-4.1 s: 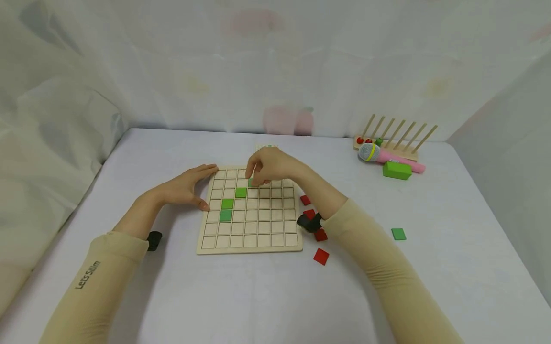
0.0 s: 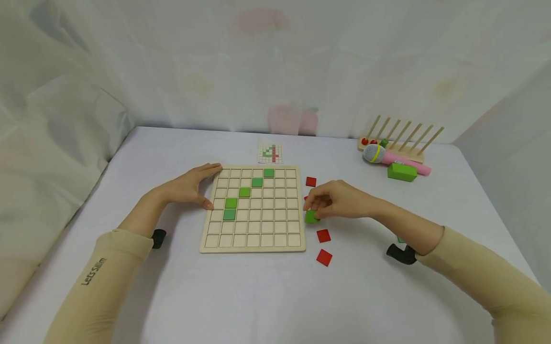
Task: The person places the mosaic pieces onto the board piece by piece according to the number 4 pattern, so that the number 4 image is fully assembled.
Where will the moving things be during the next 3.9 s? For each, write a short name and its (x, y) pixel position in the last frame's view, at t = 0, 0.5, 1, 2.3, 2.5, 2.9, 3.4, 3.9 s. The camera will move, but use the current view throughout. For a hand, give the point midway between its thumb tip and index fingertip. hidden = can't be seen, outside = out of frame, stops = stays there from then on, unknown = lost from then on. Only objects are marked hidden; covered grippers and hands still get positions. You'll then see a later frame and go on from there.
lime green square tile: (312, 217) (280, 206) (257, 192) (243, 213) stops
right hand: (305, 215) (273, 204) (250, 189) (236, 208) (236, 210) (236, 211) (237, 212) (256, 195)

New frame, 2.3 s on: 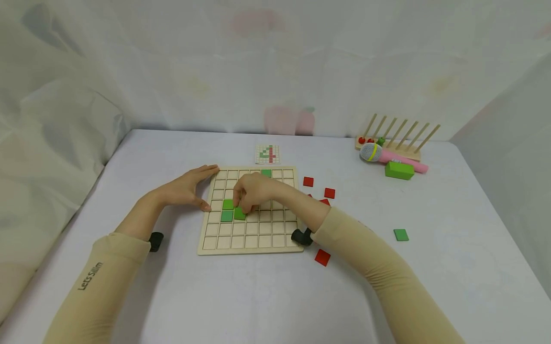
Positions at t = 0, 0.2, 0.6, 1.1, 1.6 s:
right hand: (233, 210) (234, 211) (234, 213) (234, 213) (253, 196)

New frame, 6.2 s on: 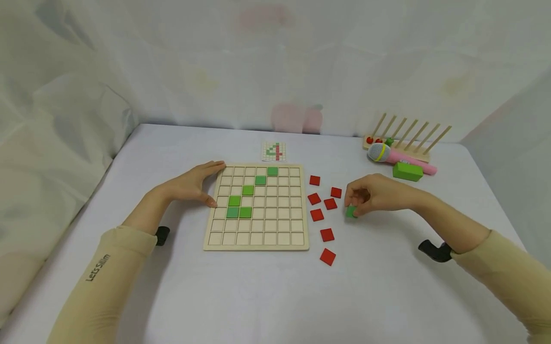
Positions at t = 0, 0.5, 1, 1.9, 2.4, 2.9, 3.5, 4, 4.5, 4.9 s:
medium green square tile: (351, 211) (319, 205) (290, 197) (256, 189) (258, 204) (258, 212) stops
right hand: (347, 212) (314, 205) (284, 195) (250, 185) (250, 200) (251, 207) (251, 209) (252, 205) (283, 178) (304, 168)

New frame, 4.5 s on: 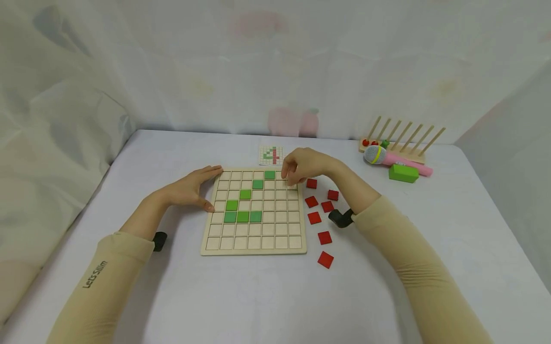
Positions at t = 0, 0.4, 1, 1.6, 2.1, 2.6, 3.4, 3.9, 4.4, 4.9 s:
red square tile: (312, 183) (312, 183) (312, 183) (312, 183) (312, 183) (311, 184) (312, 181) (304, 174) (293, 172) (280, 174)
right hand: (280, 182) (300, 172) (306, 180) (307, 184) (306, 184) (307, 184) (307, 179) (297, 171) (285, 170) (272, 170)

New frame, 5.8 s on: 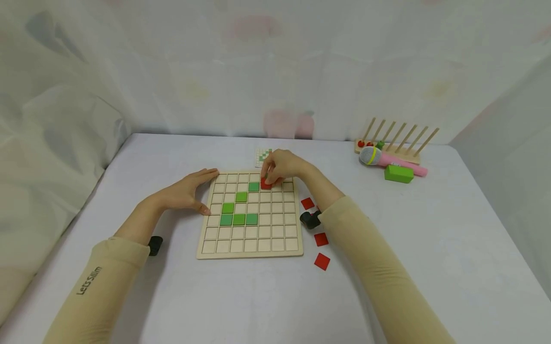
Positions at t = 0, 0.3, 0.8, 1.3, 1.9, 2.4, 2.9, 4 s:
right hand: (259, 180) (259, 183) (259, 183) (259, 182) (279, 175) (297, 183) (302, 195) (300, 204)

